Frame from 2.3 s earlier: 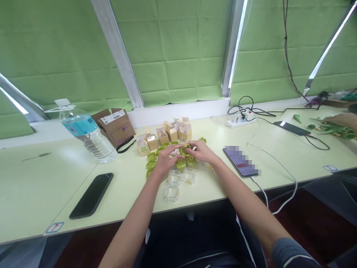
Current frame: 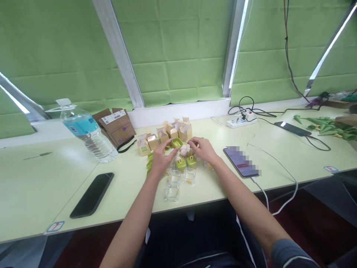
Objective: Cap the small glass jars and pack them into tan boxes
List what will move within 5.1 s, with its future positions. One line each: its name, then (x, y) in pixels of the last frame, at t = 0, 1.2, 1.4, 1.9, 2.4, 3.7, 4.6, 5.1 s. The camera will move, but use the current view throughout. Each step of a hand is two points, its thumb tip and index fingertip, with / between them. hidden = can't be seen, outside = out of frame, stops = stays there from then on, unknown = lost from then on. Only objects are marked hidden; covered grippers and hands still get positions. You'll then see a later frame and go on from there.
small white plastic insert: hidden hidden hidden (190, 143) (184, 141) (183, 147) stops
left hand: (179, 148)/(175, 139) (175, 147)/(171, 141) (175, 147)/(171, 140) (174, 147)/(171, 139) (180, 150)/(177, 141) (181, 153)/(179, 143) (181, 150)/(180, 143) (178, 149)/(180, 147)
right hand: (190, 142)/(188, 146) (192, 150)/(193, 145) (192, 151)/(193, 146) (190, 145)/(189, 141) (186, 144)/(186, 137) (182, 151)/(182, 144) (182, 152)/(181, 145) (182, 152)/(179, 145)

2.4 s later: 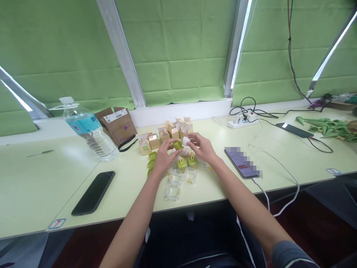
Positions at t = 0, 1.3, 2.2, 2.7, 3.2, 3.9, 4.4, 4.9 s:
small white plastic insert: (186, 141) (184, 146) stops
left hand: (181, 150)/(179, 141) (182, 152)/(180, 143) (182, 149)/(182, 142) (180, 148)/(181, 146) (182, 151)/(179, 148) (181, 149)/(181, 143) stops
right hand: (188, 143)/(187, 137) (184, 151)/(183, 144) (183, 152)/(182, 145) (183, 152)/(180, 145) (183, 153)/(179, 145) (181, 154)/(179, 143) (182, 152)/(181, 145) (183, 153)/(185, 149)

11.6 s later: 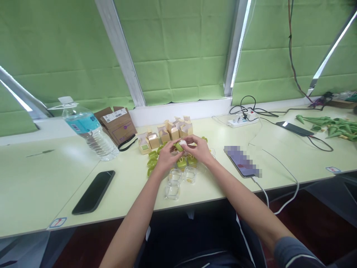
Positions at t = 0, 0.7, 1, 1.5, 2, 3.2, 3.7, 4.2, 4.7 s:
left hand: (184, 152)/(182, 140) (181, 150)/(179, 138) (182, 150)/(180, 138) (181, 150)/(182, 139) (182, 150)/(178, 138) (177, 145)/(181, 143) (177, 144)/(181, 141) (176, 144)/(180, 140) (182, 147)/(179, 137)

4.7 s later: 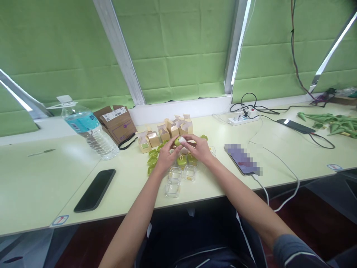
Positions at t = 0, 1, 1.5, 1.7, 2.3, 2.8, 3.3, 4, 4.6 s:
left hand: (182, 146)/(179, 136) (180, 145)/(179, 145) (179, 145)/(178, 146) (179, 145)/(178, 145) (174, 143)/(174, 144) stops
right hand: (182, 143)/(180, 138) (182, 145)/(180, 137) (182, 150)/(179, 140) (182, 149)/(179, 138) (185, 145)/(183, 137) (202, 141)/(200, 142) (202, 146)/(208, 148) (201, 147)/(209, 149) (204, 133)/(204, 137)

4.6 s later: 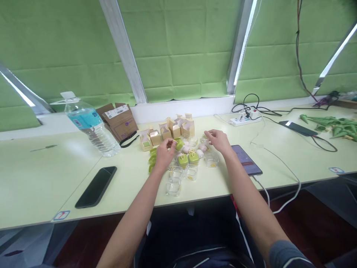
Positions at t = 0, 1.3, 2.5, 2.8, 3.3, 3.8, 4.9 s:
right hand: (205, 132)/(205, 136) (187, 148)/(185, 137) (184, 151)/(183, 140) (183, 152)/(182, 140) (183, 153)/(182, 139) (184, 154)/(183, 141) (183, 153)/(181, 144)

